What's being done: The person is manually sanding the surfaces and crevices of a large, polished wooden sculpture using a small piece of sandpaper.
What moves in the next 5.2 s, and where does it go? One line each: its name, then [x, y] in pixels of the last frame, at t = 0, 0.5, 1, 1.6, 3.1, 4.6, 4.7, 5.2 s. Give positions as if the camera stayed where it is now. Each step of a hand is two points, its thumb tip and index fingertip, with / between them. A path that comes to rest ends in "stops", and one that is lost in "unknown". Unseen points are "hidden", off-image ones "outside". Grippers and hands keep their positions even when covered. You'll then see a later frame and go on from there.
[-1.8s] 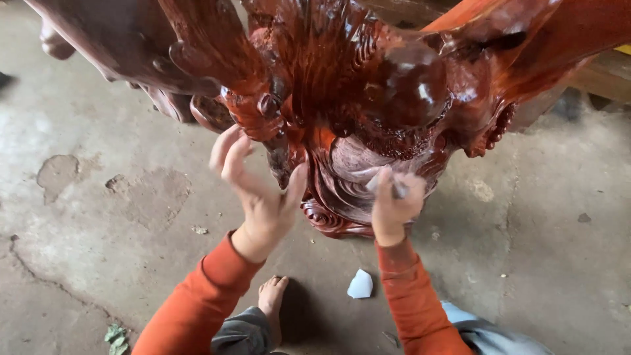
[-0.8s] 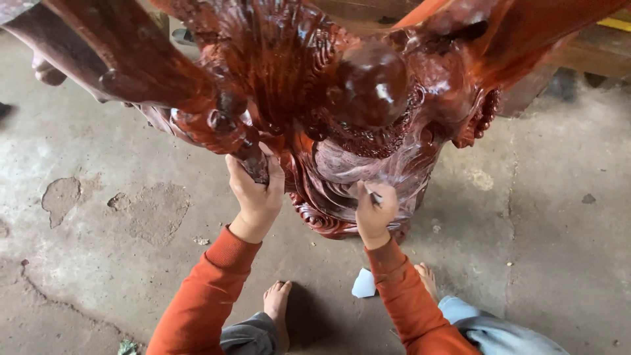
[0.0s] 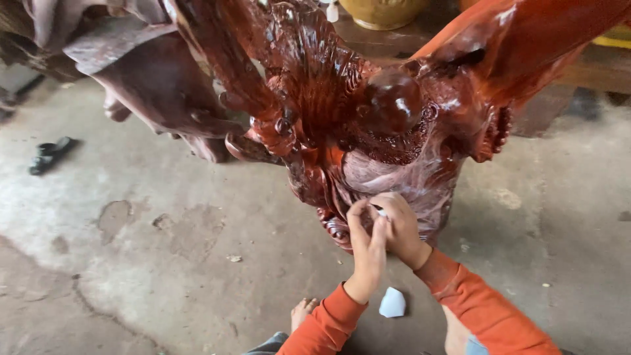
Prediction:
small folded pale blue sandpaper: [380, 211] [342, 188] [352, 183] [346, 178] [357, 167] [359, 173] [368, 178] [352, 177]
left hand: [382, 218]/[367, 200] [347, 180]/[342, 175] [348, 175]/[350, 168] [351, 166]/[348, 165] [352, 161]/[355, 162] [350, 170]/[361, 166] [354, 173]/[364, 172] [346, 172]/[355, 169]
right hand: [371, 208]/[372, 202] [404, 254]/[394, 238] [404, 268]/[392, 252] [406, 265]/[395, 254] [414, 262]/[402, 256] stops

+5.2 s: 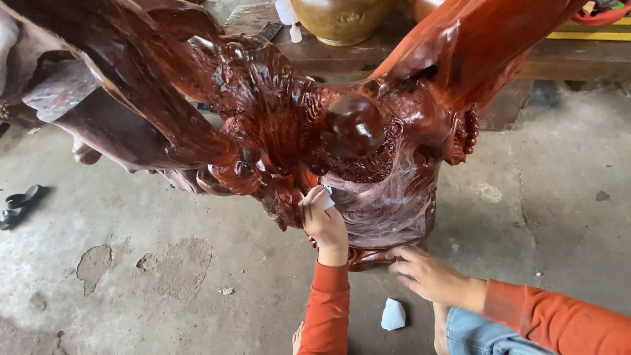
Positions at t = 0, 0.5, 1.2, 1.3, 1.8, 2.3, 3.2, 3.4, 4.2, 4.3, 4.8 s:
small folded pale blue sandpaper: [324, 199] [331, 212] [341, 216] [349, 216] [330, 209] [340, 218] [327, 211] [321, 207] [314, 202] [327, 208] [331, 207]
left hand: [318, 195]/[326, 191] [323, 206]/[328, 202] [331, 212]/[335, 202] [347, 209]/[349, 206] [323, 204]/[330, 200] [343, 206]/[342, 204] [335, 200]/[334, 206] [328, 198]/[327, 202] [321, 193]/[324, 200] [331, 195]/[332, 203] [338, 195]/[337, 202]

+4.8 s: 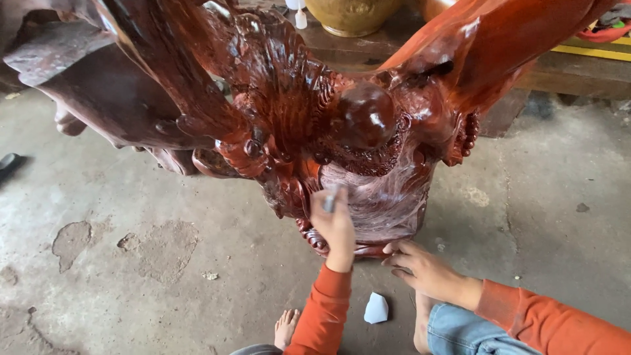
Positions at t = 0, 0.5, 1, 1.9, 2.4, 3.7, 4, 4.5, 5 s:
small folded pale blue sandpaper: [330, 199] [319, 192] [348, 201] [348, 204] [344, 205] [325, 210] [319, 203] [335, 210] [329, 203]
left hand: [338, 187]/[337, 194] [330, 183]/[325, 192] [346, 192]/[346, 190] [350, 193]/[348, 194] [344, 194]/[342, 196] [327, 195]/[323, 194] [324, 191]/[318, 188] [330, 202]/[329, 195] [344, 198]/[338, 198]

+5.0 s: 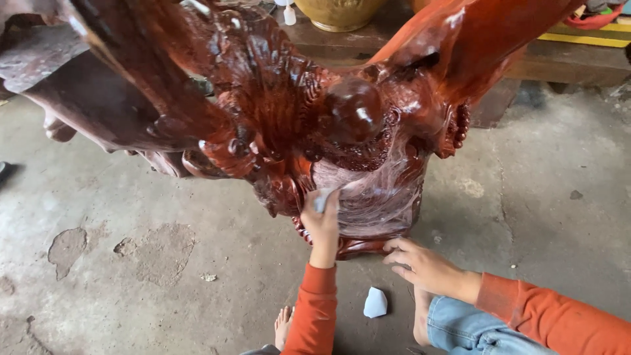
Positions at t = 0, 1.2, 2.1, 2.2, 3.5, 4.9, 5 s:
small folded pale blue sandpaper: [322, 200] [330, 211] [343, 200] [339, 204] [350, 190] [309, 218] [320, 220]
left hand: [337, 194]/[331, 195] [343, 198]/[335, 202] [357, 188]/[351, 196] [354, 191]/[347, 200] [371, 177]/[356, 189] [322, 209]/[314, 219] [323, 215]/[321, 222]
right hand: [393, 270]/[384, 264] [404, 269]/[396, 265] [403, 270]/[394, 266] [404, 270]/[395, 266] [395, 270]/[390, 265] [408, 266]/[395, 260] [408, 262]/[396, 252]

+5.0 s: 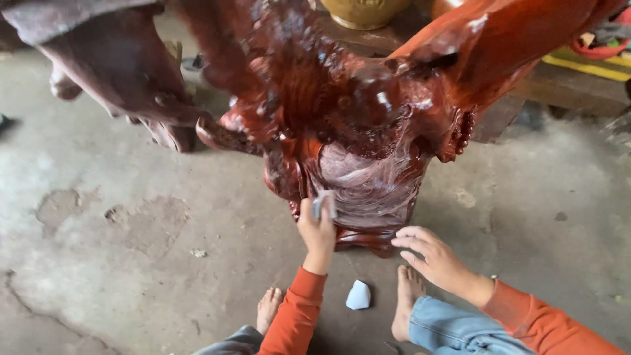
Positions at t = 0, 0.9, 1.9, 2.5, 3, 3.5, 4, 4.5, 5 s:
small folded pale blue sandpaper: [322, 205] [352, 172] [367, 176] [363, 173] [364, 172] [364, 171] [339, 170] [341, 175] [351, 178]
left hand: [327, 200]/[323, 207] [328, 192]/[332, 172] [365, 194]/[347, 178] [371, 200]/[366, 178] [357, 195]/[346, 175] stops
right hand: [403, 255]/[392, 245] [366, 181]/[352, 163] [382, 177]/[363, 162] [350, 188]/[351, 179] unknown

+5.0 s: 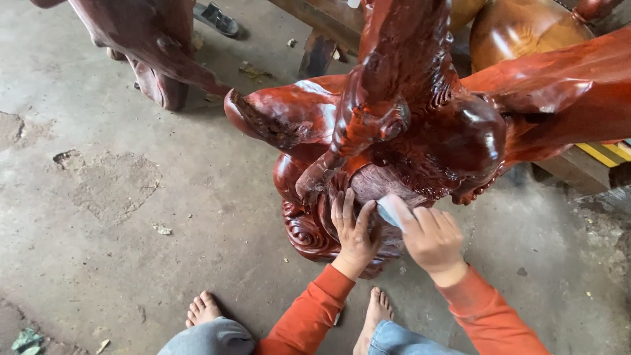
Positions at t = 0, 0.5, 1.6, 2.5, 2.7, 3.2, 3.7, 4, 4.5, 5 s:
small folded pale blue sandpaper: [392, 211] [372, 199] [374, 200] [381, 208] [354, 191] [361, 196] [355, 219] [410, 218] [399, 220] [460, 208]
left hand: [373, 220]/[372, 203] [371, 218]/[369, 205] [372, 220]/[369, 207] [374, 221]/[369, 208] [376, 223]/[366, 210] [370, 224]/[369, 210] [367, 233]/[365, 221] [367, 234]/[375, 218] [365, 235]/[372, 219] [367, 231]/[367, 218]
right hand: [404, 215]/[390, 194] [393, 209]/[378, 189] [394, 208]/[377, 187] [395, 211]/[389, 204] [372, 201]/[365, 197] [383, 205]/[373, 191] [374, 224]/[364, 214] [419, 228]/[422, 228] [422, 220]/[415, 218] [449, 205]/[451, 198]

